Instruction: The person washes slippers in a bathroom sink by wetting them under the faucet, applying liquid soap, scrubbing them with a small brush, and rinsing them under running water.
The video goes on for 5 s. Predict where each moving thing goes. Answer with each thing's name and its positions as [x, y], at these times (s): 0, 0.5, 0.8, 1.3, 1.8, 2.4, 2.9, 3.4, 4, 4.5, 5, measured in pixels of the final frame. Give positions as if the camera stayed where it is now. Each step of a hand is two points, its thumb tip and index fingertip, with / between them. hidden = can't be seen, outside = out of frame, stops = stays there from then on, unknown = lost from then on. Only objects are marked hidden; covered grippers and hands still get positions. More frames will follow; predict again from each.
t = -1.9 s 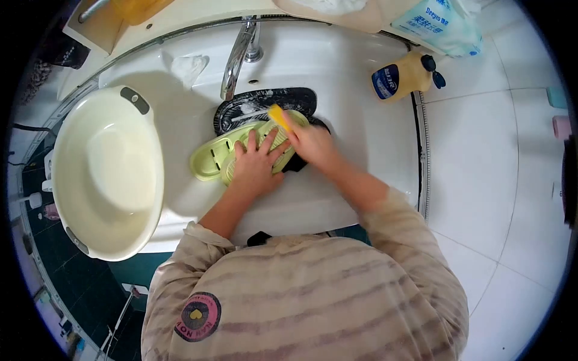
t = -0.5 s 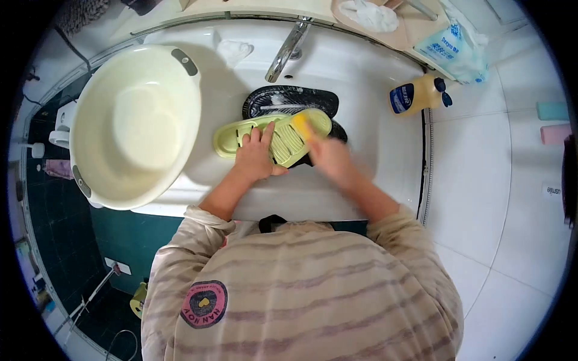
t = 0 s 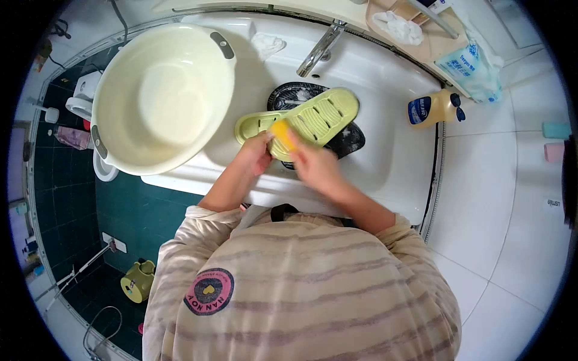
light green slipper: [314, 122] [317, 135] [319, 138] [320, 143] [325, 138] [317, 131] [315, 131] [314, 132] [320, 167] [328, 161] [323, 153]
yellow scrub brush with red handle: [284, 137] [343, 125] [340, 128] [346, 146] [345, 136] [344, 126] [335, 119] [335, 116] [274, 137] [281, 135] [339, 128]
left hand: [276, 128]/[280, 128] [296, 163]/[305, 146] [294, 169]/[300, 156] [289, 175]/[292, 163] [288, 167]/[296, 157] [305, 125]/[312, 134] [322, 142]/[320, 142] [320, 148]/[309, 155] [316, 160]/[309, 161] [313, 156]/[308, 158] [313, 158]/[306, 162]
right hand: [300, 151]/[299, 129] [345, 138]/[349, 115] [344, 147]/[350, 124] [352, 160]/[360, 138] [368, 145]/[371, 132] [344, 139]/[348, 123] [338, 135]/[342, 117] [338, 135]/[342, 114] [304, 142]/[285, 129] [304, 138]/[286, 131] [353, 135]/[338, 126]

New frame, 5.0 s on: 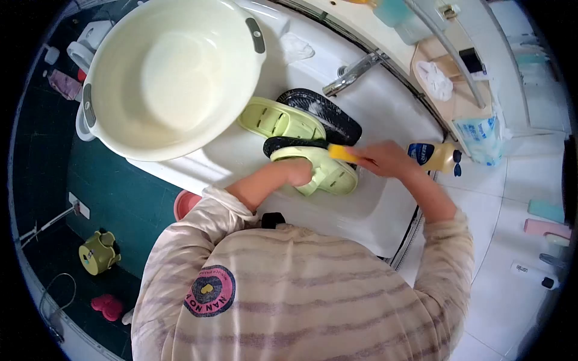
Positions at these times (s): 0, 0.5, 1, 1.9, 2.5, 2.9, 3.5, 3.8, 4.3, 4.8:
light green slipper: [318, 171] [323, 168] [303, 155] [333, 153] [340, 156] [309, 141] [294, 160] [281, 125] stops
light green slipper: [280, 121] [280, 121] [280, 121] [280, 121] [280, 121] [280, 121] [280, 121] [298, 125] [326, 154] [333, 183]
yellow scrub brush with red handle: [345, 154] [376, 174] [345, 178] [393, 158] [406, 161] [363, 180] [353, 170] [346, 182] [350, 177] [372, 173]
left hand: [311, 176]/[301, 177] [322, 156]/[322, 149] [299, 125]/[295, 133] [299, 131]/[300, 131] [318, 180]/[333, 167] [318, 170]/[335, 158] [319, 197]/[331, 181] [273, 111]/[278, 98] [300, 141]/[309, 135] [299, 195]/[317, 180]
right hand: [357, 165]/[345, 152] [377, 190]/[381, 171] [342, 186]/[339, 171] [381, 159]/[382, 156] [393, 181]/[405, 162] [349, 205]/[365, 181] [353, 185]/[361, 167] [340, 198]/[354, 177] [341, 194]/[360, 174] [365, 188]/[370, 174]

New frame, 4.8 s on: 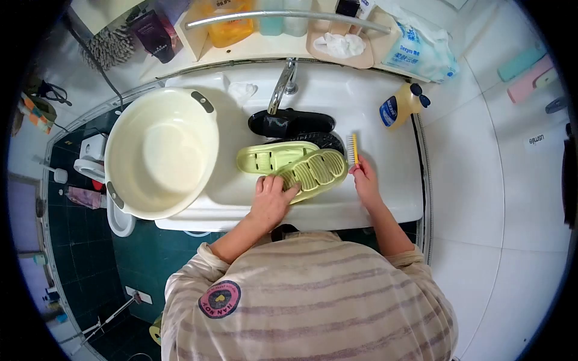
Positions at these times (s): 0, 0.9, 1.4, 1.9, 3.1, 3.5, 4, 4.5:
light green slipper: [309, 176] [310, 144] [306, 140] [303, 139] [302, 139] [299, 139] [295, 139] [301, 137]
yellow scrub brush with red handle: [353, 152] [321, 151] [334, 131] [330, 131] [326, 135] [324, 127] [330, 135] [292, 165]
left hand: [290, 199]/[297, 180] [302, 181]/[298, 142] [300, 179]/[293, 144] [301, 179]/[296, 140] [295, 181]/[292, 140] [297, 179]/[284, 141] [296, 176]/[280, 140] [293, 176]/[281, 141]
right hand: [353, 168]/[353, 154] [323, 162]/[325, 143] [327, 148]/[331, 131] [325, 151]/[326, 132] [329, 146]/[330, 130] [327, 134]/[330, 122] [329, 151]/[332, 135] [310, 170]/[304, 153]

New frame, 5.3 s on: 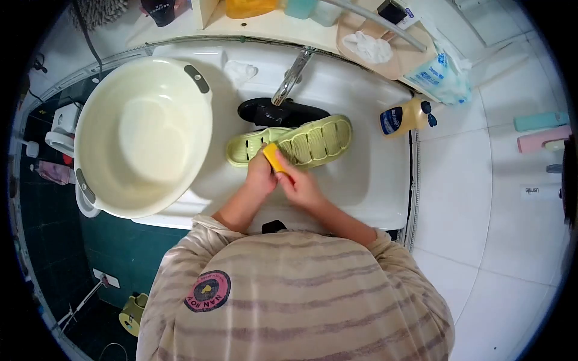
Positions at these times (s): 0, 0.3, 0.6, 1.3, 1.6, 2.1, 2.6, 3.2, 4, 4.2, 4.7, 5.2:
yellow scrub brush with red handle: [275, 160] [302, 152] [290, 158] [289, 153] [301, 146] [330, 133] [302, 145] [337, 140] [331, 141] [291, 173] [328, 143] [328, 137]
left hand: [266, 142]/[278, 141] [281, 138]/[293, 139] [276, 138]/[289, 139] [276, 138]/[290, 137] [275, 138]/[288, 137] [276, 137]/[287, 137] [275, 139]/[286, 137] [276, 134]/[288, 134] [289, 149]/[293, 147] stops
right hand: [291, 166]/[291, 145] [312, 161]/[315, 141] [309, 162]/[310, 143] [307, 158]/[308, 141] [315, 157]/[315, 145] [323, 150]/[325, 131] [316, 157]/[320, 138] [335, 152]/[339, 136] [323, 163]/[327, 142] [311, 179]/[310, 157] [328, 159]/[331, 140] [395, 138]/[414, 134]

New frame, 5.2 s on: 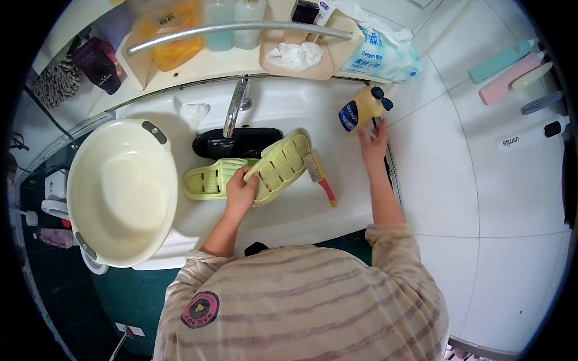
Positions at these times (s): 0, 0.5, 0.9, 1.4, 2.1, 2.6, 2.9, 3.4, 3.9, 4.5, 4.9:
light green slipper: [277, 169] [277, 196] [268, 237] [268, 237] [267, 214] [267, 211] [270, 212] [271, 213] [253, 191] [257, 183] [260, 185]
yellow soap bottle with blue cap: [363, 108] [356, 119] [305, 169] [336, 175] [346, 167] [353, 165] [375, 144] [370, 116] [356, 109] [356, 109] [316, 127]
left hand: [255, 174]/[253, 170] [249, 196]/[246, 189] [293, 194]/[291, 174] [263, 208]/[256, 178] [247, 201]/[249, 195] [246, 201]/[248, 195] [247, 202]/[249, 196] [251, 206]/[252, 196] [224, 199]/[223, 183] [224, 191]/[220, 177] [224, 193]/[222, 178]
right hand: [356, 132]/[376, 122] [345, 129]/[354, 113] [310, 182]/[296, 175] [334, 196]/[340, 167] [340, 178]/[357, 151] [352, 173]/[366, 148] [364, 147]/[359, 126] [353, 134]/[352, 124] [296, 151]/[298, 141] [314, 160]/[320, 155] [300, 136]/[292, 124]

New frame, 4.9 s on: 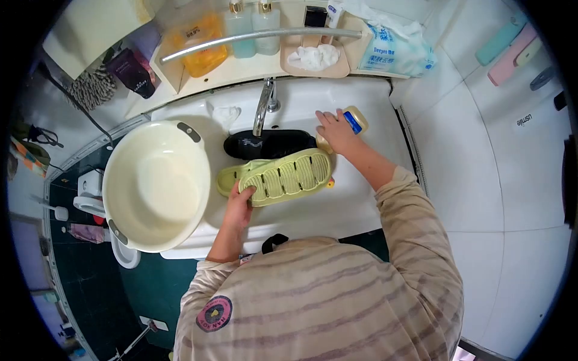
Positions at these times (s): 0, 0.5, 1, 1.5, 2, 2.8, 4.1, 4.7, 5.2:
light green slipper: [285, 177] [286, 173] [293, 165] [292, 165] [287, 165] [291, 166] [283, 162] stops
yellow scrub brush with red handle: [331, 182] [331, 182] [331, 182] [331, 182] [321, 171] [288, 170] [304, 138] [290, 159] [298, 160]
yellow soap bottle with blue cap: [343, 127] [354, 132] [393, 114] stops
left hand: [254, 188]/[252, 175] [255, 186]/[252, 174] [267, 174]/[255, 154] [294, 189]/[279, 151] [294, 188]/[276, 151] [299, 187]/[280, 153] [290, 192]/[276, 155] [285, 193]/[271, 159] [283, 193]/[272, 158]
right hand: [327, 135]/[319, 124] [356, 142]/[358, 123] [383, 122]/[396, 112] [379, 140]/[388, 131] [326, 167]/[325, 157] [306, 173]/[303, 157] [311, 153]/[311, 137] [308, 171]/[305, 158] [313, 174]/[309, 158]

